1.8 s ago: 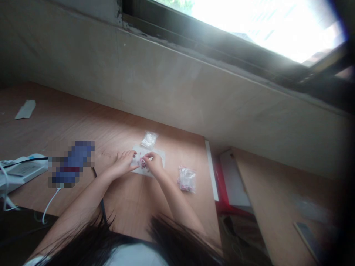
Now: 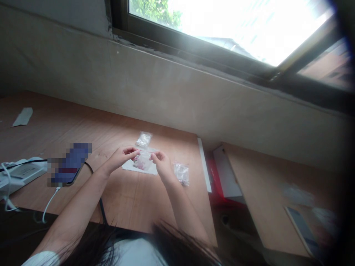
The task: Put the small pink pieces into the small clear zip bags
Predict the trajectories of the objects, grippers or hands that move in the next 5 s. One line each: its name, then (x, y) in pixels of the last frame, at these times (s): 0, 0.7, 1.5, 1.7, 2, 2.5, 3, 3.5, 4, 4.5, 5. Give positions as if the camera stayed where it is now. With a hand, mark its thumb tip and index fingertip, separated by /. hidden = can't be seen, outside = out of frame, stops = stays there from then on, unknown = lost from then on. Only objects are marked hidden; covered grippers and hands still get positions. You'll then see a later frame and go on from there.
small clear zip bag: (144, 160) (143, 161) (148, 159) (148, 161) (152, 163) (170, 170) (182, 173) stops
small clear zip bag: (144, 139) (144, 139) (144, 139) (144, 139) (144, 139) (144, 139) (144, 139) (144, 139) (144, 139) (143, 140) (150, 154)
left hand: (140, 152)/(141, 155) (144, 154)/(142, 159) (143, 152)/(141, 158) (142, 151)/(141, 156) (135, 154)/(135, 157) (128, 167)/(130, 167) (128, 168)/(130, 168) (128, 168)/(130, 168) (128, 167)/(130, 169) (128, 167)/(130, 169) (129, 162)/(133, 163)
right hand: (153, 154)/(152, 157) (149, 154)/(149, 156) (148, 160)/(141, 162) (147, 162)/(141, 166) (155, 163)/(148, 166) (171, 170)/(166, 171) (186, 172)/(186, 172) (187, 174)/(191, 171) (146, 147)/(146, 143) (147, 144)/(146, 145) (160, 152)/(159, 153)

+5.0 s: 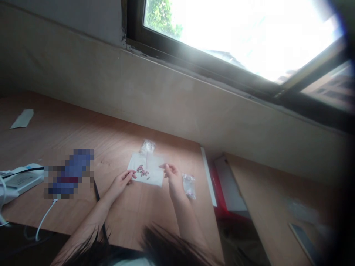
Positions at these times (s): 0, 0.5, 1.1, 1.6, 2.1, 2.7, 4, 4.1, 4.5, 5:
small clear zip bag: (156, 165) (157, 176) (155, 184) (158, 184) (158, 181) (173, 178) (157, 169) (156, 168) (151, 169) (151, 159)
left hand: (133, 173)/(137, 174) (149, 176)/(149, 176) (159, 182)/(159, 185) (162, 182)/(163, 184) (162, 178)/(161, 183) (143, 154)/(147, 151) (162, 166)/(158, 170) (161, 164)/(155, 170) (152, 161)/(150, 168) (146, 160)/(157, 150)
right hand: (167, 163)/(165, 164) (167, 178)/(170, 176) (160, 180)/(158, 185) (163, 177)/(161, 184) (162, 174)/(161, 182) (172, 174)/(173, 181) (159, 164)/(156, 169) (158, 163)/(156, 168) stops

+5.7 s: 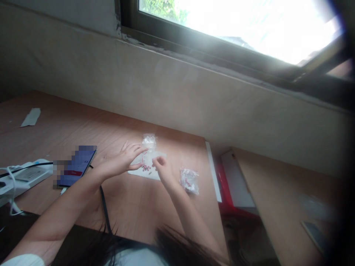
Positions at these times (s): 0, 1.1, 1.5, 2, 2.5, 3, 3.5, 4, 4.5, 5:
small clear zip bag: (146, 159) (138, 167) (136, 167) stops
left hand: (143, 164)/(149, 152) (141, 173)/(145, 161) (138, 171)/(141, 159) (140, 169)/(142, 157) (139, 169)/(141, 158) stops
right hand: (154, 161)/(153, 164) (146, 166)/(145, 163) (151, 167)/(150, 167) (148, 163)/(147, 161) (151, 166)/(150, 166) (151, 166)/(148, 165) (151, 165)/(149, 166) (150, 166)/(149, 164) (146, 160)/(145, 159) (146, 165)/(145, 166)

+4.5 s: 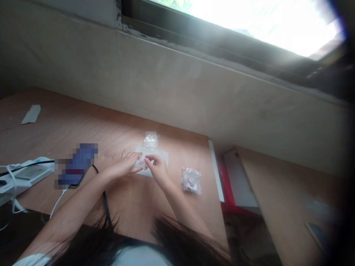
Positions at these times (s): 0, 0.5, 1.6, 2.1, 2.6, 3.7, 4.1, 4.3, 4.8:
small clear zip bag: (139, 163) (138, 163) (137, 163) (139, 162) (144, 163) (154, 167) (154, 168) (155, 169) (157, 173)
left hand: (142, 167)/(142, 157) (141, 166)/(141, 156) (139, 166)/(140, 155) (141, 166)/(141, 155) (149, 167)/(148, 155) (150, 165)/(150, 166) (153, 166)/(152, 168) (156, 166)/(153, 171) (160, 168)/(159, 173)
right hand: (148, 159)/(147, 158) (148, 164)/(147, 165) (147, 166)/(147, 165) (148, 160)/(148, 160) (149, 166)/(147, 165) (163, 167)/(163, 167) stops

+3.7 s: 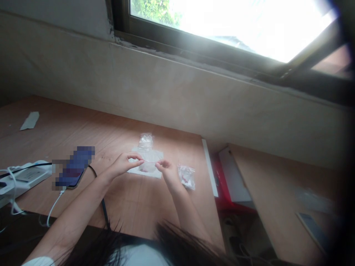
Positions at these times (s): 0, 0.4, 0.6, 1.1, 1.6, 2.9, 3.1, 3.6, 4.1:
small clear zip bag: (149, 165) (148, 166) (149, 167) (151, 170) (169, 177) (186, 178) stops
left hand: (144, 162)/(144, 163) (146, 162)/(146, 165) (148, 162)/(147, 167) (153, 163)/(152, 169) (142, 165)/(144, 163) (125, 179)/(128, 179) stops
right hand: (156, 164)/(157, 165) (155, 164)/(156, 166) (155, 164)/(155, 166) (154, 163)/(155, 166) (172, 172)/(170, 173) (168, 190)/(167, 194) (168, 191)/(167, 195) (158, 168)/(156, 166) unknown

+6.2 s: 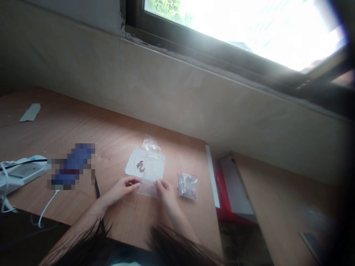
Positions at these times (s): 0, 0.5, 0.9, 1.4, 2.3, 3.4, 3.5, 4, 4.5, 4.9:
small clear zip bag: (148, 188) (143, 191) (142, 185) (136, 183) (131, 171) (130, 169) stops
small pink piece: hidden hidden hidden hidden hidden hidden hidden hidden (141, 170) (135, 166)
left hand: (140, 185)/(143, 184) (144, 189)/(141, 191) (138, 181)/(134, 184) (133, 184)/(142, 176) (132, 176)/(135, 165) stops
right hand: (158, 180)/(155, 185) (145, 186)/(147, 193) (148, 185)/(151, 191) (142, 182)/(142, 187) (143, 170)/(144, 171) (143, 169)/(143, 170) (141, 168)/(140, 168) (143, 168)/(142, 168) (142, 171)/(142, 170) (138, 166)/(138, 165)

